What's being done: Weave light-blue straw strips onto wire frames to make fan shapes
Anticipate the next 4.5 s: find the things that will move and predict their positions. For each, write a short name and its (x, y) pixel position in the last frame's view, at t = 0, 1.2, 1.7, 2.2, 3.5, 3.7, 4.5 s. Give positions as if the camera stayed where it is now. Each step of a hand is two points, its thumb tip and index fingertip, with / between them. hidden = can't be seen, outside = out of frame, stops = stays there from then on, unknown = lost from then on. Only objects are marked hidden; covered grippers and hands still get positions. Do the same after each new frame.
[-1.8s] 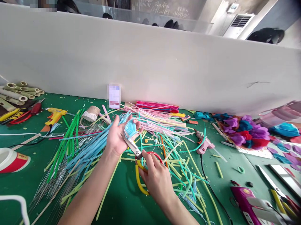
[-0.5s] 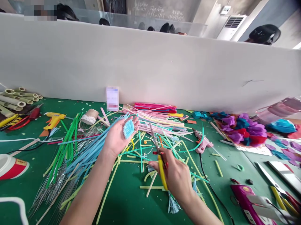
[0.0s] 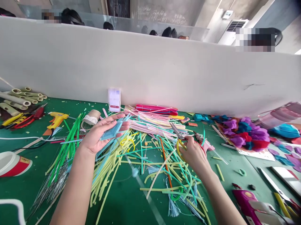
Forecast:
scissors with red and yellow handles: (184, 139) (177, 146) stops
light-blue woven fan on wire frame: (112, 131) (147, 140) (147, 137) stops
left hand: (115, 124)/(121, 114) (139, 143)/(139, 136) (142, 139)/(141, 140) (142, 135)/(141, 137) (119, 100)/(119, 95) (117, 99)/(116, 95) (119, 105)/(117, 100)
right hand: (181, 145)/(185, 140) (152, 133)/(154, 142) (152, 130)/(153, 139) (149, 131)/(150, 139) (151, 133)/(150, 138) stops

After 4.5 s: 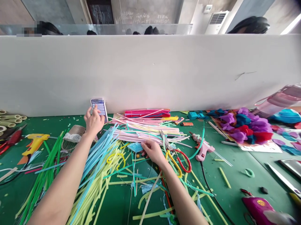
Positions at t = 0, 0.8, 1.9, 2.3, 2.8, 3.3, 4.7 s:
left hand: (103, 116)/(101, 111) (102, 120)/(100, 115) (97, 127)/(97, 124) (99, 129)/(101, 127) (102, 129)/(103, 127) (99, 127)/(99, 125) (98, 126)/(99, 124)

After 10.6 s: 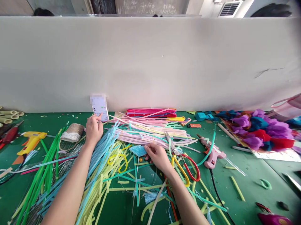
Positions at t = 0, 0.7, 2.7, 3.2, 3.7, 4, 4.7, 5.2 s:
light-blue woven fan on wire frame: (138, 151) (138, 150) (138, 151) (138, 152) (135, 150) (133, 155) stops
right hand: (144, 146)/(144, 152) (145, 146)/(144, 152) (145, 146)/(144, 152) (144, 147)/(144, 152) (144, 151)/(140, 147) (139, 156)/(139, 154) (142, 152)/(145, 159) (140, 153)/(145, 158)

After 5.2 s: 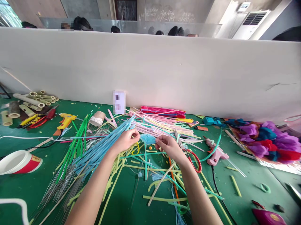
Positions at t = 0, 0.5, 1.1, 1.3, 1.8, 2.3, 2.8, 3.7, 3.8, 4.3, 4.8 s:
light-blue woven fan on wire frame: (148, 139) (148, 141) (150, 139) (150, 140) (150, 140) (150, 140) (149, 140) (151, 137) (152, 137) (153, 139) (153, 144)
left hand: (141, 137)/(139, 140) (117, 115)/(118, 112) (115, 114)/(116, 112) (116, 115)/(116, 114) (117, 116)/(117, 114) (119, 115)/(118, 113) (118, 115)/(118, 114) (141, 130)/(141, 131) (145, 130)/(145, 133) (147, 134)/(145, 138) (151, 138)/(150, 141)
right hand: (154, 139)/(156, 144) (154, 140)/(156, 144) (156, 139)/(157, 143) (156, 138)/(157, 143) (156, 138)/(157, 143) (156, 139)/(157, 144) (156, 139)/(157, 144) (159, 137)/(160, 142) (161, 136)/(162, 141) (161, 136)/(162, 142) (157, 138)/(160, 145)

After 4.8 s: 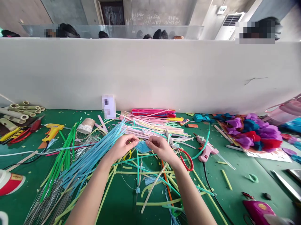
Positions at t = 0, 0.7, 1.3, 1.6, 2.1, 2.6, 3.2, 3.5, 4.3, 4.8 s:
light-blue woven fan on wire frame: (142, 147) (146, 154) (146, 154) (146, 154) (146, 154) (146, 143) (136, 129) (137, 136) (144, 136) (144, 136)
long light-blue straw strip: hidden hidden hidden (122, 146) (209, 153) (230, 172) (214, 153) (183, 146) (183, 148) (181, 146)
left hand: (140, 141)/(140, 144) (113, 141)/(114, 138) (112, 138)/(113, 139) (140, 148)/(140, 149) (142, 156)/(138, 163) (143, 152)/(142, 157) (142, 140)/(141, 143) (142, 144)/(142, 150) (108, 121)/(106, 120) (111, 119)/(107, 118)
right hand: (145, 141)/(149, 148) (152, 148)/(152, 146) (149, 145)/(148, 146) (150, 140)/(148, 144) (225, 124)/(220, 126) (208, 125)/(204, 119) (157, 131)/(148, 135) (142, 145)/(139, 145) (146, 141)/(146, 144) (146, 141)/(146, 145)

